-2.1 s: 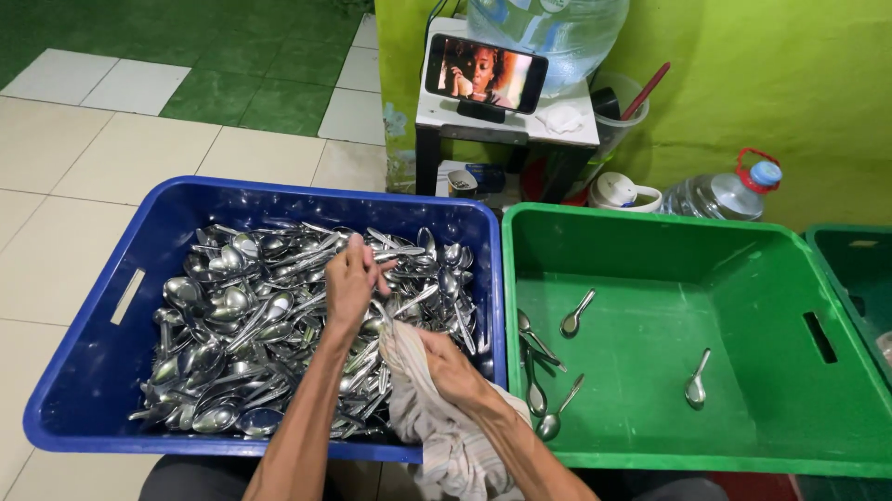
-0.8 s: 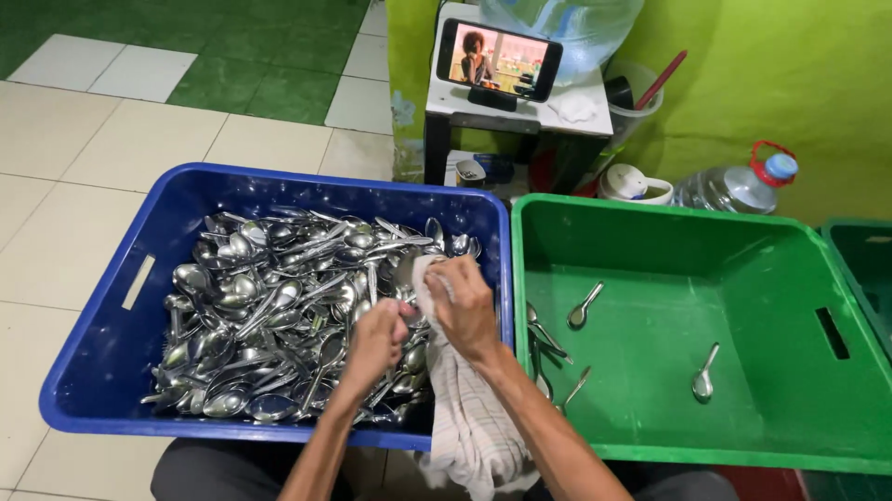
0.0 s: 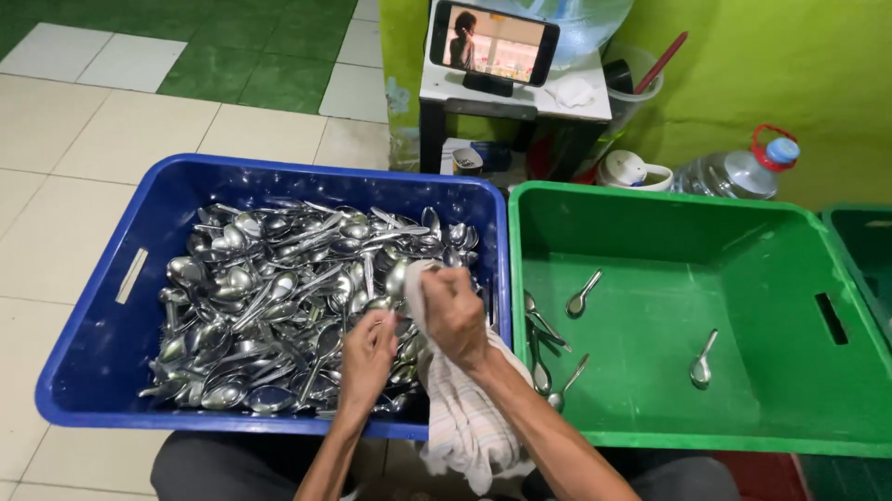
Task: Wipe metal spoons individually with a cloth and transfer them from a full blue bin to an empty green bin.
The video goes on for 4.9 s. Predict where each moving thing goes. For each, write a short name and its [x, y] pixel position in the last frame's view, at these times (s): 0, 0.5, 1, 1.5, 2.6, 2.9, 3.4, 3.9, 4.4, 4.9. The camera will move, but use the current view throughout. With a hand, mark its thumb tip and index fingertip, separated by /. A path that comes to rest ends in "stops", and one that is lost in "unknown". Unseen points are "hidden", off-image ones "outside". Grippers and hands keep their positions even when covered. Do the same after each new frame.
striped white cloth: [467, 404] [459, 403] [468, 406] [462, 422] [458, 417] [449, 423] [459, 424] [463, 406] [463, 402] [463, 423]
metal spoon: [396, 285] [415, 305] [447, 280] [399, 346] [370, 297] [366, 308] [354, 258] [411, 299] [409, 308] [394, 339]
left hand: [394, 319]/[403, 325] [401, 333]/[407, 323] [436, 341]/[477, 347] [378, 280]/[410, 276] [351, 252]/[374, 249] [339, 245]/[362, 241] [361, 277]/[389, 274] [397, 321]/[421, 321] [397, 337]/[397, 316] [378, 281]/[408, 280]
right hand: [420, 287]/[421, 279] [433, 269]/[421, 257] [446, 258]/[440, 272] [377, 322]/[372, 341] [375, 326]/[374, 329] [386, 347]/[373, 348] [431, 333]/[418, 343] [436, 280]/[435, 279] [424, 270]/[417, 265] [381, 317]/[389, 338]

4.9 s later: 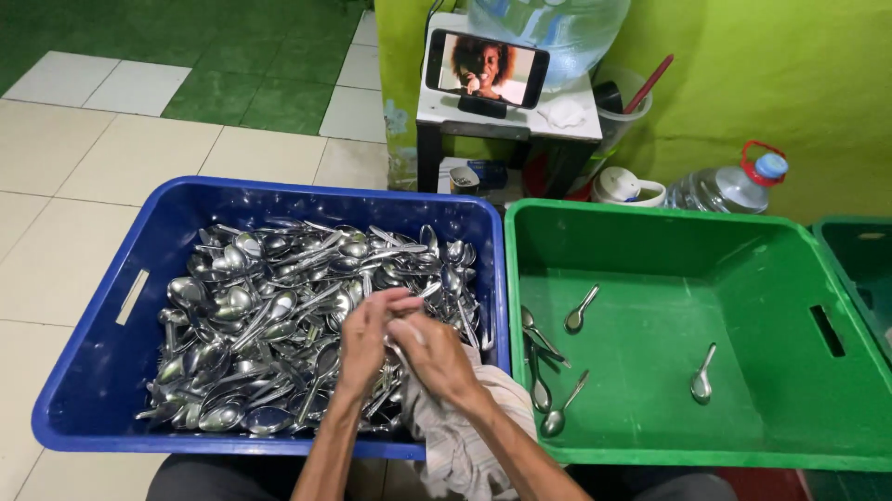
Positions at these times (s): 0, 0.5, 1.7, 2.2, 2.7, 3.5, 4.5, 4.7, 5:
striped white cloth: [463, 431] [466, 435] [506, 376] [500, 381] [471, 396] [510, 397] [487, 401] [481, 395] [476, 401]
metal spoon: [394, 348] [368, 304] hidden hidden hidden hidden [523, 297] stops
metal spoon: hidden hidden hidden hidden hidden hidden [344, 306] [341, 316] [397, 309]
left hand: [379, 291]/[408, 291] [333, 248]/[366, 239] [456, 279]/[448, 278] [483, 321]/[499, 318] [448, 334]/[472, 356] [467, 338]/[469, 338] [337, 356]/[350, 344] [344, 352]/[346, 344] [381, 344]/[396, 353]
right hand: [382, 326]/[390, 348] [391, 356]/[400, 358] [563, 297]/[559, 273] [587, 298]/[576, 267] [521, 376]/[499, 346] [518, 293]/[518, 276] [470, 301]/[484, 275] [471, 283]/[469, 279] [452, 290]/[451, 268]

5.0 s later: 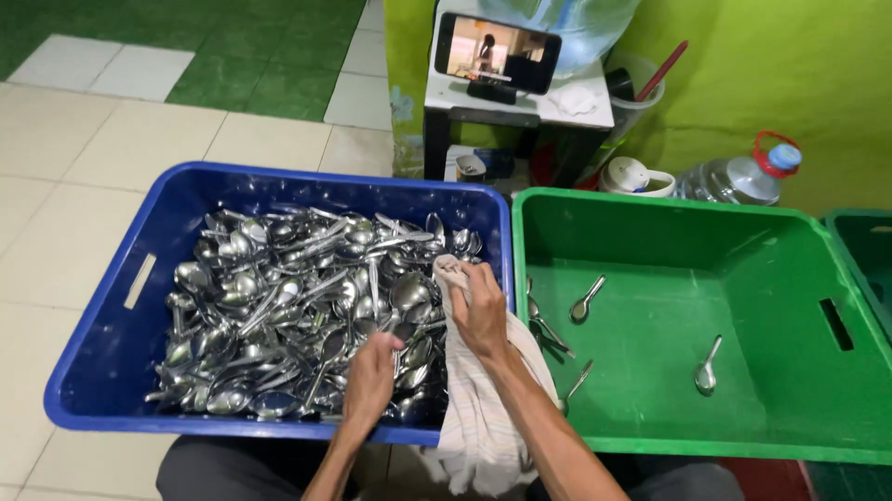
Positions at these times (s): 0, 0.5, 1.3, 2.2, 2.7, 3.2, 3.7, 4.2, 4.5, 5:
metal spoon: [401, 303] [406, 315] [402, 307] [411, 317] [425, 313] [440, 316] [414, 293] [428, 284] [425, 279] [436, 274]
left hand: [385, 338]/[400, 347] [400, 341]/[413, 359] [391, 347]/[402, 346] [406, 350]/[410, 360] [410, 347]/[420, 361] [420, 367]/[420, 387] [396, 342]/[407, 348] [422, 340]/[435, 346] [424, 337]/[435, 351] [436, 336]/[447, 352]
right hand: [457, 284]/[456, 263] [423, 299]/[425, 298] [460, 281]/[461, 260] [436, 295]/[421, 294] [445, 284]/[440, 270] [463, 271]/[465, 255] [396, 331]/[392, 315] [450, 285]/[456, 293] [455, 285]/[442, 283] [480, 269]/[471, 293]

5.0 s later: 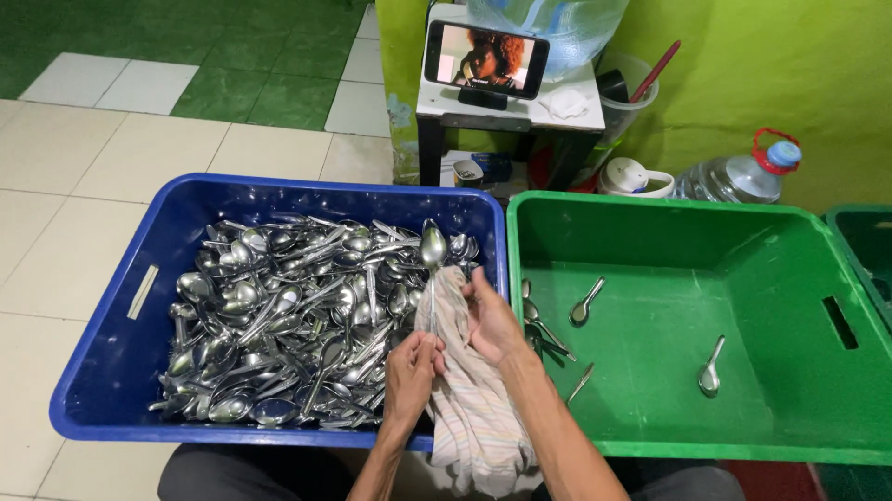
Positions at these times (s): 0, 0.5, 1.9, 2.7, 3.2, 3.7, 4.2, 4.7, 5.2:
striped white cloth: [471, 390] [472, 404] [461, 416] [466, 411] [475, 419] [473, 400] [469, 388] [473, 414] [483, 415]
metal spoon: [432, 276] [441, 277] [394, 308] [360, 295] [400, 323] [393, 313] [414, 315] [414, 338] [383, 329]
left hand: [433, 337]/[444, 353] [440, 348]/[449, 358] [372, 263]/[393, 295] [362, 316]/[381, 306] [407, 342]/[420, 355] [392, 338]/[403, 329] [408, 337]/[427, 335] [398, 327]/[393, 332] [364, 297]/[400, 285]
right hand: [476, 269]/[467, 294] [443, 290]/[431, 293] [398, 327]/[398, 342] [439, 330]/[429, 306] [407, 312]/[401, 297] [439, 296]/[432, 285] [455, 283]/[453, 264] [408, 315]/[400, 326] [382, 316]/[378, 319]

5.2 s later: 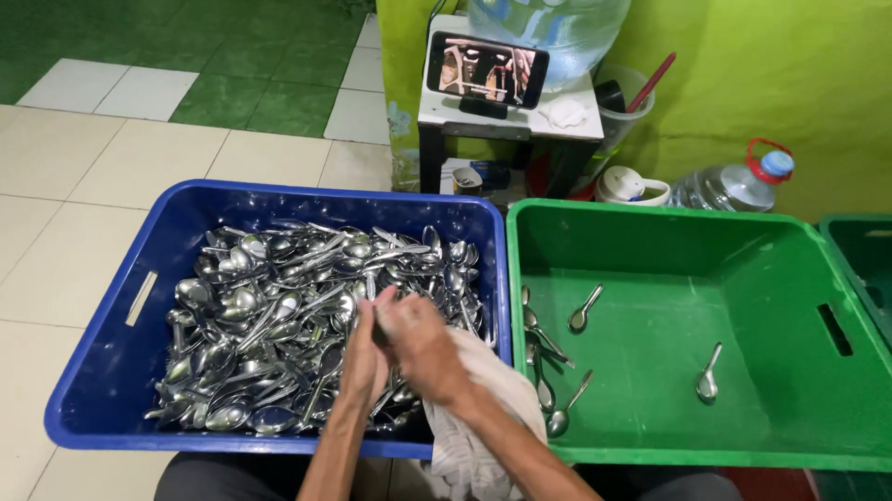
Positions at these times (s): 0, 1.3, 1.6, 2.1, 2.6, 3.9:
striped white cloth: [481, 417] [500, 409] [485, 380] [493, 379] [482, 388] [453, 402]
metal spoon: [382, 331] hidden hidden hidden hidden [540, 322]
metal spoon: hidden [374, 288] [375, 285] [362, 302] [380, 317] [400, 289]
left hand: [363, 300]/[398, 288] [400, 297]/[395, 288] [394, 296]/[393, 294] [344, 264]/[350, 262] [368, 263]/[371, 261] [397, 269]/[402, 269]
right hand: [381, 319]/[377, 321] [548, 306]/[553, 296] [510, 292]/[500, 260] [540, 280]/[523, 269] [493, 284]/[478, 276] [441, 298]/[429, 296]

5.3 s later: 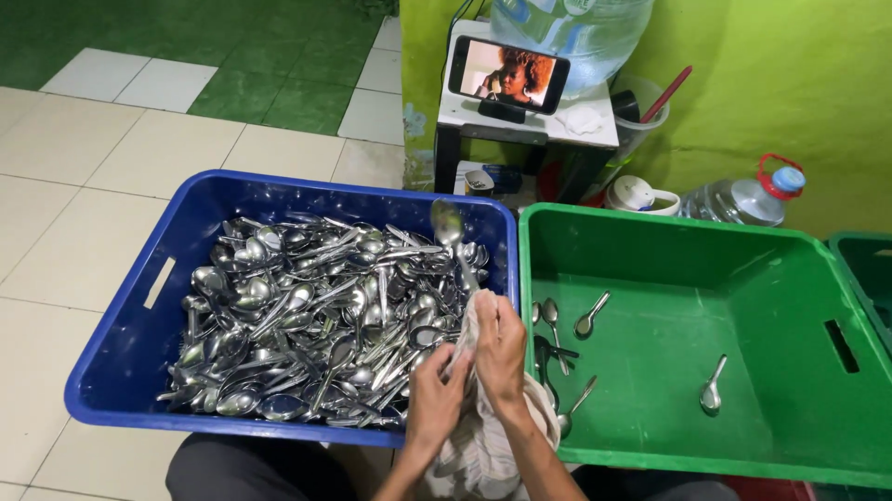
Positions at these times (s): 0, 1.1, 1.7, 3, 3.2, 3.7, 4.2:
striped white cloth: [491, 417] [479, 401] [477, 408] [474, 410] [478, 417] [471, 403] [468, 414]
metal spoon: [454, 250] [409, 294] [417, 321] [419, 322] [411, 331] [425, 311] [423, 307]
left hand: [465, 357]/[471, 369] [394, 327]/[416, 338] [404, 344]/[416, 367] [402, 357]/[402, 364] [387, 362]/[396, 358] [424, 351]/[419, 353] [409, 345]/[421, 362]
right hand: [483, 299]/[479, 323] [455, 276]/[446, 275] [429, 303]/[425, 300] [437, 298]/[430, 292] [414, 322]/[414, 322] [449, 290]/[436, 288] [429, 301]/[436, 315]

